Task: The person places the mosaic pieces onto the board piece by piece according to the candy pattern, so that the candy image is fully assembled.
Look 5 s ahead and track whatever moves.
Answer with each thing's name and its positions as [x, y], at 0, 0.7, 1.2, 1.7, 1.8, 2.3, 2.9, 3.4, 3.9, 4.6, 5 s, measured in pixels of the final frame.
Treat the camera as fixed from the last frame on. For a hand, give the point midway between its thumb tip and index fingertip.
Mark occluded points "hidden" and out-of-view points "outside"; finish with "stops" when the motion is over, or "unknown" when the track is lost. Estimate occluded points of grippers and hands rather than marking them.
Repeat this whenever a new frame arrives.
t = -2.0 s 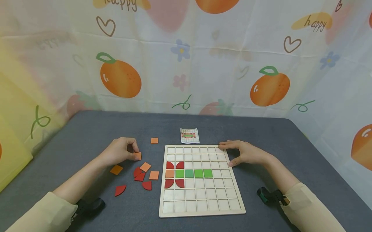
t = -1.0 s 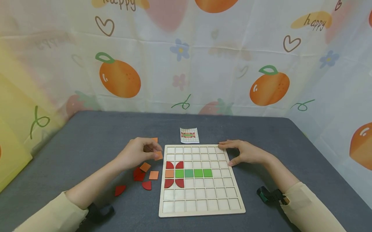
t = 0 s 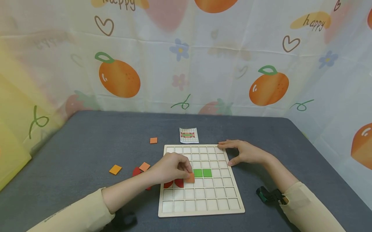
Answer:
orange square tile: [145, 167] [145, 167] [145, 167] [145, 167] [145, 167] [145, 167] [145, 167] [145, 166] [145, 164] [151, 165] [165, 169]
left hand: [187, 175] [186, 180] [185, 182] [184, 175] [182, 171] [164, 156] [145, 164] [144, 166] [143, 165] [151, 163] [166, 167]

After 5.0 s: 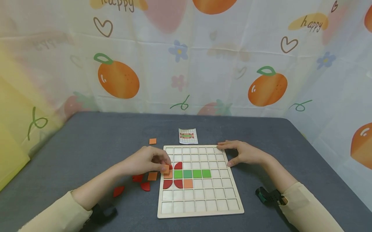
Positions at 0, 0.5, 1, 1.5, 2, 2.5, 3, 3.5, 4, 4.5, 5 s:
orange square tile: [164, 169] [181, 177] [193, 181] [198, 183] stops
left hand: [165, 168] [180, 174] [193, 178] [196, 179] [195, 181] [195, 182] [188, 167] [167, 141] [156, 136] [154, 140] [152, 142]

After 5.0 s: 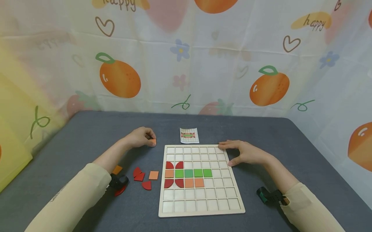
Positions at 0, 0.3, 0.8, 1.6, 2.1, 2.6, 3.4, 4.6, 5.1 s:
orange square tile: [152, 142] [152, 142] [155, 143] [180, 155] [188, 163] stops
left hand: [153, 142] [151, 142] [155, 141] [178, 151] [186, 160] [186, 163] [186, 165] [153, 163] [152, 172]

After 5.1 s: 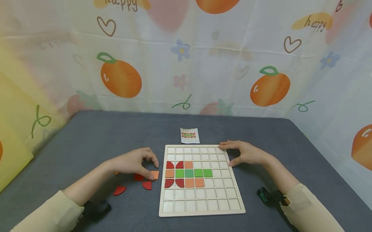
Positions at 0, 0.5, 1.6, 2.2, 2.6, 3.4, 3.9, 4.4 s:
orange square tile: [154, 175] [154, 175] [156, 166] [170, 163] [183, 167] [199, 160] [198, 164] [198, 164]
left hand: [153, 172] [153, 174] [155, 164] [170, 161] [183, 164] [197, 158] [196, 162] [195, 163]

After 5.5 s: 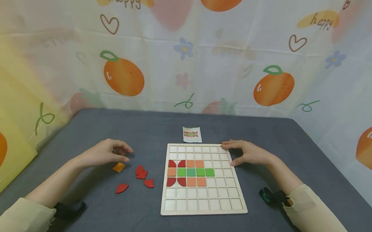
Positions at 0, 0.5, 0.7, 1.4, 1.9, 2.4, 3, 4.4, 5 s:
red quarter-circle tile: [139, 169] [139, 169] [139, 169] [140, 169] [141, 167] [154, 161] [182, 165] [209, 162] [209, 164]
left hand: [129, 157] [126, 161] [133, 164] [138, 169] [139, 165] [153, 159] [180, 163] [207, 158] [205, 162]

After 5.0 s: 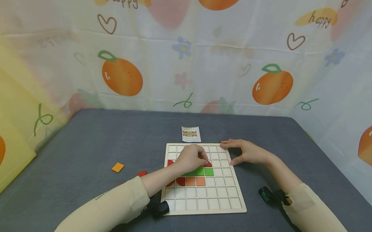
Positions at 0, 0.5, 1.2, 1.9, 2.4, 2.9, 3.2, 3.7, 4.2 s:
red quarter-circle tile: [142, 173] [142, 173] [142, 173] [142, 173] [142, 173] [143, 174] [142, 174] [145, 169] [163, 166]
left hand: [204, 162] [204, 161] [189, 149] [145, 164] [138, 173] [140, 174] [139, 173] [143, 168] [162, 165]

